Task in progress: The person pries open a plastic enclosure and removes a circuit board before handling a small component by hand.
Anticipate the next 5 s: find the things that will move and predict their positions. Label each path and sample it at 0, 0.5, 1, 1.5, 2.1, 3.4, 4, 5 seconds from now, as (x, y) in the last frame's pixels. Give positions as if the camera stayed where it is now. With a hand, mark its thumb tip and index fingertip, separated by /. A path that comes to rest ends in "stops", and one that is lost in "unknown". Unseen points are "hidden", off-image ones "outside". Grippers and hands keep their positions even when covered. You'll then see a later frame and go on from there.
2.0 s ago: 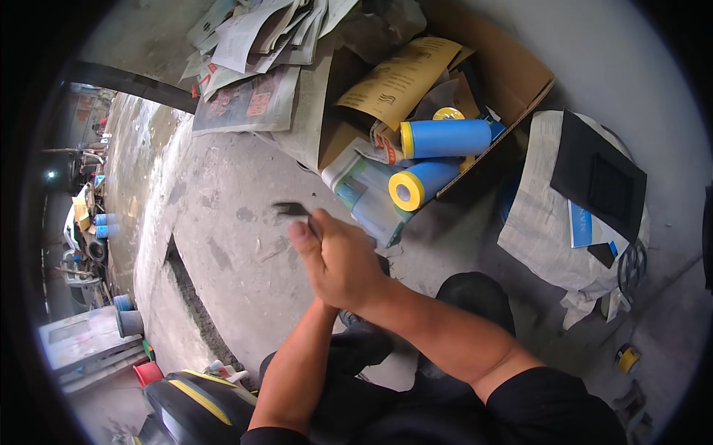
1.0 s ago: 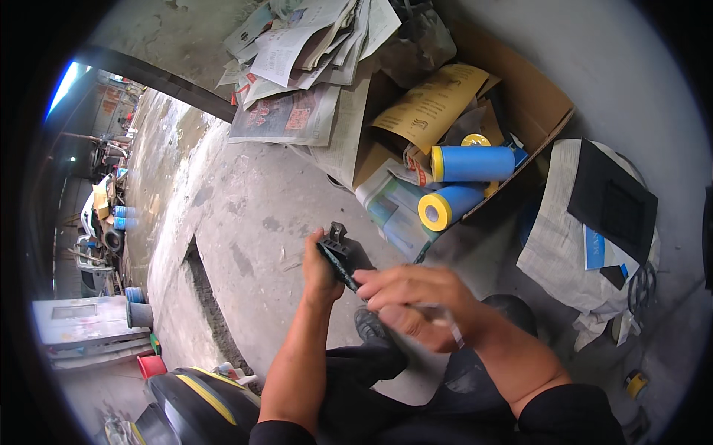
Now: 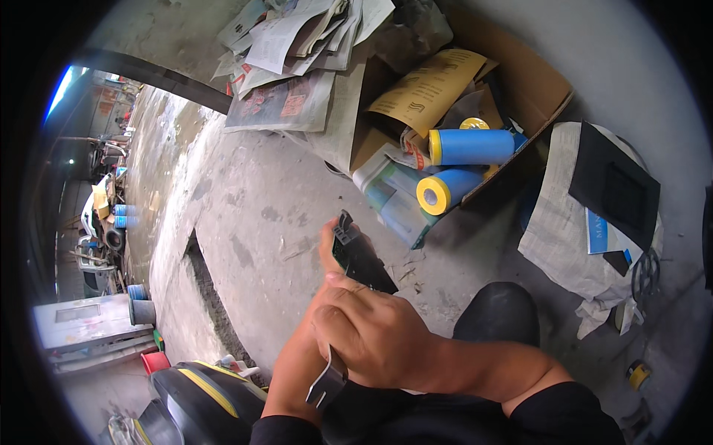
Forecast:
black plastic enclosure: (362, 259) (365, 225) (330, 210) (365, 237) (374, 247) (377, 269) (374, 270) (350, 249)
green circuit board: (341, 254) (360, 241) (322, 228) (366, 251) hidden hidden (389, 265) (366, 245)
flat metal pry bar: (331, 376) (430, 276) (438, 208) (429, 206) (415, 221) (400, 248) (391, 250) (389, 251)
left hand: (333, 217)/(352, 237) (325, 203)/(349, 203) (275, 208)/(300, 195) (285, 238)/(336, 225) (373, 284)/(368, 228) (390, 309)/(371, 232) (383, 307)/(399, 263) (348, 263)/(370, 224)
right hand: (323, 330)/(334, 326) (380, 272)/(374, 258) (421, 214)/(414, 221) (394, 232)/(394, 218) (386, 248)/(385, 214) (398, 279)/(391, 234) (396, 275)/(395, 247) (365, 309)/(371, 221)

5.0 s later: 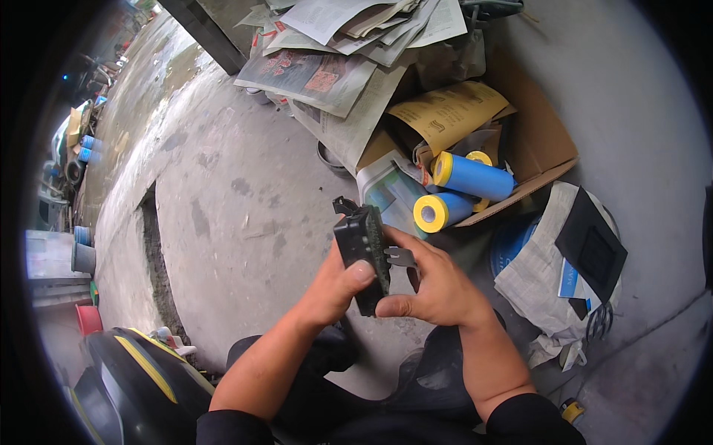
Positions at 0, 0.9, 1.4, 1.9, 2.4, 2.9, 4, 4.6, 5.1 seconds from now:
black plastic enclosure: (355, 249) (353, 248) (349, 254) (332, 254) (325, 247) (320, 242) (296, 234) (292, 230) (303, 229)
green circuit board: (378, 249) (371, 247) (370, 249) (356, 246) (331, 233) (318, 222) (302, 213) (299, 213) (323, 223)
flat metal pry bar: (403, 260) (392, 262) (387, 260) (386, 240) (500, 252) (484, 260) (401, 302) (407, 320) (403, 314)
left hand: (363, 265)/(374, 227) (354, 254)/(354, 207) (348, 256)/(359, 215) (323, 219)/(368, 229) (288, 207)/(339, 221) (276, 206)/(336, 219) (261, 209)/(299, 202) (273, 221)/(295, 196) (324, 248)/(276, 189)
right hand: (374, 316)/(384, 226) (373, 283)/(374, 228) (370, 287)/(377, 238) (370, 254)/(375, 243) (486, 236)/(463, 228) (521, 240)/(489, 232) (426, 380)/(416, 336) (425, 396)/(436, 359) (391, 335)/(399, 308)

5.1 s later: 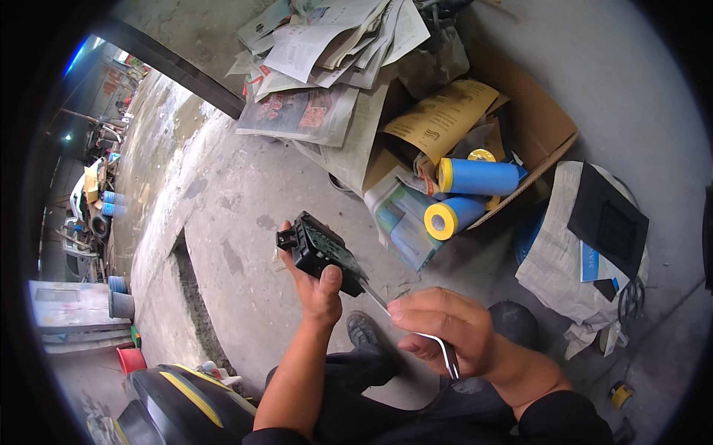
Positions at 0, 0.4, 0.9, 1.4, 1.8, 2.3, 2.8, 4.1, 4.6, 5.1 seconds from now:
black plastic enclosure: (315, 257) (336, 263) (344, 271) (351, 284) (358, 293) (372, 304) (370, 305) (325, 267) (312, 267) (326, 268)
green circuit board: (332, 249) (342, 248) (354, 257) (363, 272) (373, 287) (386, 296) (386, 301) (335, 261) (329, 261) (336, 257)
flat metal pry bar: (405, 324) (413, 296) (421, 274) (419, 266) (406, 247) (396, 216) (394, 233) (393, 310) (386, 318) (401, 283)
left hand: (332, 272)/(288, 225) (356, 264)/(316, 229) (355, 267)/(328, 237) (354, 271)/(341, 249) (356, 272)/(376, 272) (365, 272)/(392, 285) (367, 274)/(387, 290) (318, 269)/(301, 233) (331, 281)/(287, 238) (358, 277)/(307, 242)
right hand: (398, 344)/(399, 318) (420, 295)/(412, 286) (426, 256)/(424, 265) (423, 238)/(425, 262) (398, 230)/(408, 243) (393, 217)/(402, 234) (393, 215)/(403, 234) (387, 337)/(399, 318) (369, 336)/(374, 312) (386, 276)/(384, 263)

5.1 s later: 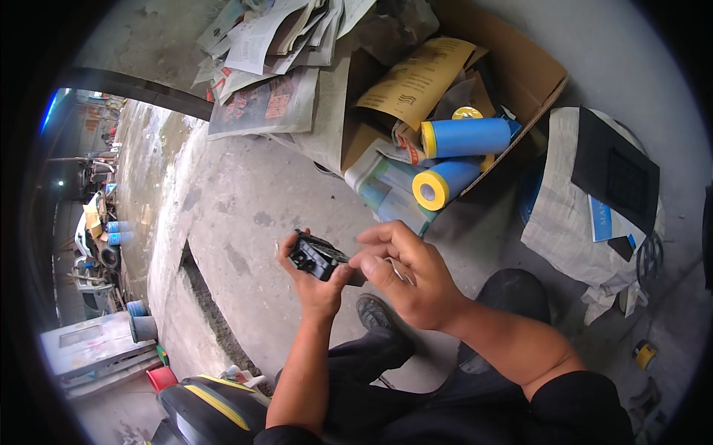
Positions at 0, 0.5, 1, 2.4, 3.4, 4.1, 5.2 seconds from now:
black plastic enclosure: (314, 259) (383, 288) (394, 285) (381, 271) (389, 277) (385, 274) (387, 283)
green circuit board: (322, 246) hidden hidden hidden (398, 272) stops
flat metal pry bar: (384, 267) (384, 288) (346, 279) (372, 277) (394, 262) hidden (400, 262)
left hand: (347, 264)/(292, 235) (383, 275)/(376, 265) (393, 266)/(381, 259) (389, 260)/(373, 269) (384, 266)/(374, 271) (382, 264)/(371, 272) (375, 270)/(371, 273)
right hand: (366, 262)/(364, 247) (397, 282)/(399, 280) (410, 291)/(403, 278) (419, 292)/(422, 285) (424, 276)/(434, 271) (415, 288)/(416, 289) (419, 275)/(426, 269)

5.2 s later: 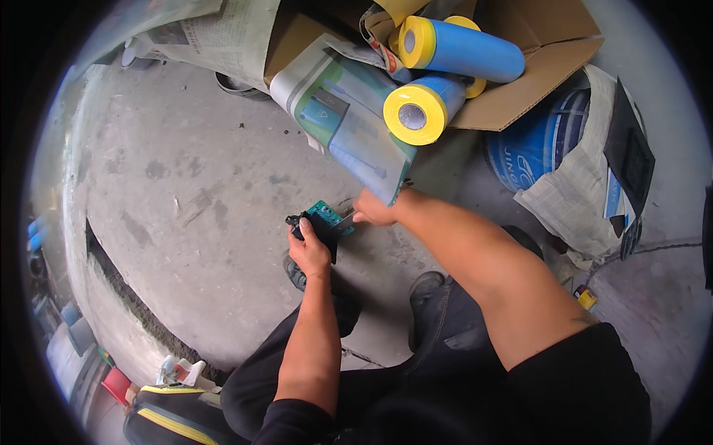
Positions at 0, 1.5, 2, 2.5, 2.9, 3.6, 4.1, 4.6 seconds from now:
black plastic enclosure: (319, 234) (308, 228) (303, 232) (289, 236) (261, 271) (246, 336) (250, 309) (258, 315)
green circuit board: (332, 219) (318, 214) (319, 219) (317, 211) (303, 233) (331, 281) (341, 280) (358, 290)
flat metal pry bar: (351, 218) (455, 204) stops
left hand: (304, 219)/(296, 222) (315, 229)/(306, 227) (309, 237)/(306, 228) (277, 231)/(282, 218) (244, 268)/(250, 233) (202, 322)/(237, 254) (185, 264)/(239, 235) (186, 277)/(246, 235)
right hand: (361, 221)/(366, 213) (322, 197)/(332, 205) (319, 195)/(333, 201) (306, 171)/(318, 190) (289, 178)/(289, 205) (335, 187)/(292, 217) (349, 187)/(299, 220) (376, 200)/(318, 232)

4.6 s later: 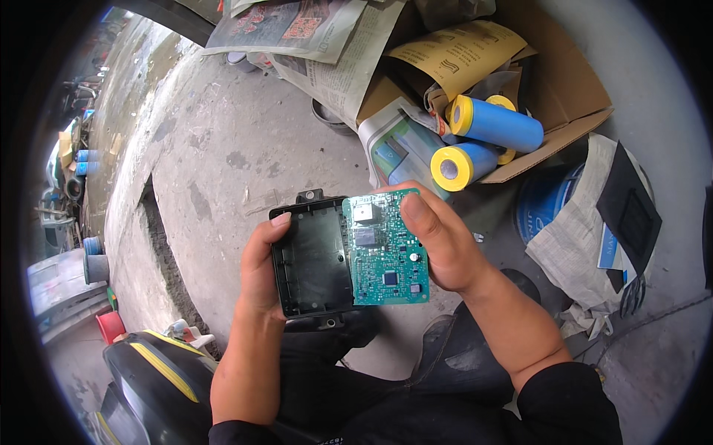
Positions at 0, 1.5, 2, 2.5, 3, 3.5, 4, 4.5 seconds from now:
black plastic enclosure: (313, 260) (333, 267) (356, 282) (360, 284) (341, 273) (342, 264) (333, 273) (338, 278)
green circuit board: (388, 248) (388, 211) (379, 209) (381, 211) (382, 219) (384, 230) stops
left hand: (278, 216)/(325, 208) (362, 336)/(315, 230) (390, 329)/(356, 291) (394, 328)/(363, 293) (379, 334)/(328, 250) (363, 318)/(329, 221) (327, 288)/(324, 218) (323, 281)/(327, 220)
right hand: (409, 191)/(373, 213) (405, 203)/(417, 189) (381, 253)/(392, 222) (389, 255)/(398, 227) (377, 253)/(397, 230) (376, 244)/(408, 240) (365, 260)/(396, 174) (372, 245)/(393, 174)

